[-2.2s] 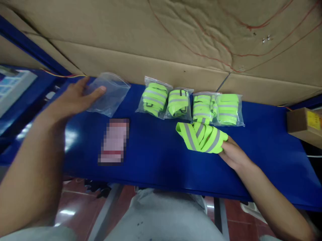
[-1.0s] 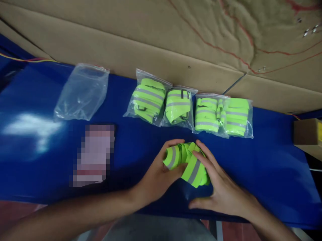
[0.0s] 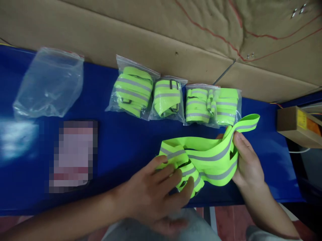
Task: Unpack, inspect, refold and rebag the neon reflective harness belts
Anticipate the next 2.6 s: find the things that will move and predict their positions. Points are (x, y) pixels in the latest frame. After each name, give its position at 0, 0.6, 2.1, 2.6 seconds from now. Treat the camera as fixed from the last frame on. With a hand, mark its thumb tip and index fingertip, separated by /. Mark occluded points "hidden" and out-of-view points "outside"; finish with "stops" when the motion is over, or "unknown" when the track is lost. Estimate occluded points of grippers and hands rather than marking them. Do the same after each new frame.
neon reflective harness belt: (206, 157) (222, 166) (215, 173) (218, 183)
left hand: (189, 213)/(192, 182) (174, 224)/(166, 206) (154, 179)/(148, 169) (143, 175)/(146, 161)
right hand: (233, 133)/(222, 132) (285, 146)/(274, 146) unknown

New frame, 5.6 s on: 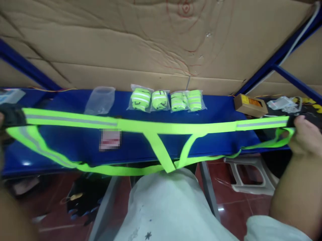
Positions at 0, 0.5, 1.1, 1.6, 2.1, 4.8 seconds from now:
neon reflective harness belt: (169, 137) (167, 138) (171, 147) (173, 146) (172, 145) hidden
right hand: (288, 108)/(288, 117) (285, 117)/(280, 124) (241, 122)/(251, 108) (186, 124)/(190, 103) (186, 123)/(190, 103) unknown

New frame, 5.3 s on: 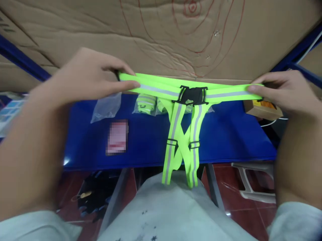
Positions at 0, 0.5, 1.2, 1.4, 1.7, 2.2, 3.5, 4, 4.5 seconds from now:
neon reflective harness belt: (187, 117) (182, 121) (180, 126) (180, 126) (180, 128) (180, 129) (183, 130) stops
left hand: (141, 87)/(135, 81) (153, 91)/(152, 84) (154, 95)/(153, 85) (161, 90)/(155, 83) (163, 93)/(155, 81) (163, 87)/(158, 80) (182, 102)/(186, 96) (176, 105)/(177, 100) (175, 104)/(175, 96)
right hand: (239, 89)/(241, 92) (208, 91)/(211, 93) (208, 99)/(211, 93) (205, 95)/(211, 89) (196, 92)/(203, 84) (182, 97)/(180, 85) (184, 98)/(187, 99) (184, 99)/(187, 98) (186, 104)/(189, 97)

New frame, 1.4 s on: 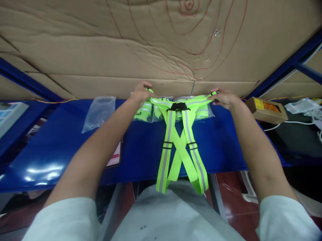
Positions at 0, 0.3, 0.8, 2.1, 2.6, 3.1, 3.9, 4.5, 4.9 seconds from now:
neon reflective harness belt: (180, 133) (180, 134) (179, 137) (183, 137) (182, 137) (184, 138) (185, 139) (185, 140) (182, 146)
left hand: (158, 94)/(151, 87) (160, 97)/(152, 85) (160, 92)/(154, 84) (181, 108)/(185, 100) (174, 111)/(175, 105) (173, 109)/(173, 101) (175, 115)/(176, 110) (177, 129)/(182, 107) (173, 138)/(184, 118)
right hand: (205, 99)/(211, 92) (195, 96)/(203, 87) (180, 102)/(178, 90) (182, 104)/(186, 103) (183, 104)/(186, 103) (185, 109)/(188, 101) (187, 116)/(186, 108) (188, 118)/(185, 108) (189, 127)/(185, 117)

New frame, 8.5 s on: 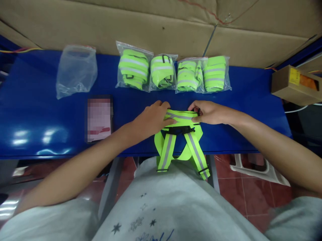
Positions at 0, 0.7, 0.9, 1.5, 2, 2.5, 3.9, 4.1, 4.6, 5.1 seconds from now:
neon reflective harness belt: (181, 135) (181, 132) (181, 132) (181, 136) (180, 125) (180, 122) (182, 129) (183, 127) (182, 128) (186, 125)
left hand: (173, 121)/(169, 109) (176, 120)/(177, 107) (172, 125)/(176, 107) (168, 128)/(174, 115) (168, 103)/(177, 103) (175, 110)/(177, 89) (172, 117)/(173, 108) (172, 118)/(176, 100) (172, 116)/(177, 98) (187, 136)/(198, 83)
right hand: (192, 120)/(188, 112) (193, 115)/(188, 112) (193, 114)/(189, 113) (190, 123)/(187, 119) (191, 104)/(187, 97) (189, 106)/(187, 96) (189, 116)/(184, 112) (187, 116)/(182, 100) (185, 118)/(179, 99) (192, 83)/(192, 92)

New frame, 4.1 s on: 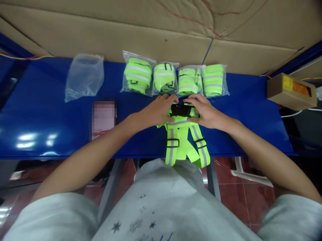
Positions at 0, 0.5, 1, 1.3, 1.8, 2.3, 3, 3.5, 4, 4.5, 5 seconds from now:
neon reflective harness belt: (183, 131) (183, 131) (187, 128) (187, 126) (169, 121) (174, 118) (170, 124) (164, 121) (208, 125) hidden hidden
left hand: (173, 121)/(177, 105) (173, 120)/(178, 103) (187, 138)/(198, 90) (180, 119)/(184, 108) (150, 91)/(174, 105) (156, 105)/(159, 82) (152, 84)/(161, 95) (124, 69)/(145, 80) unknown
right hand: (188, 120)/(182, 104) (186, 121)/(180, 103) (192, 89)/(192, 97) (191, 92)/(187, 95) (187, 114)/(184, 99) (248, 88)/(251, 66) (200, 104)/(198, 99) (177, 133)/(179, 124) unknown

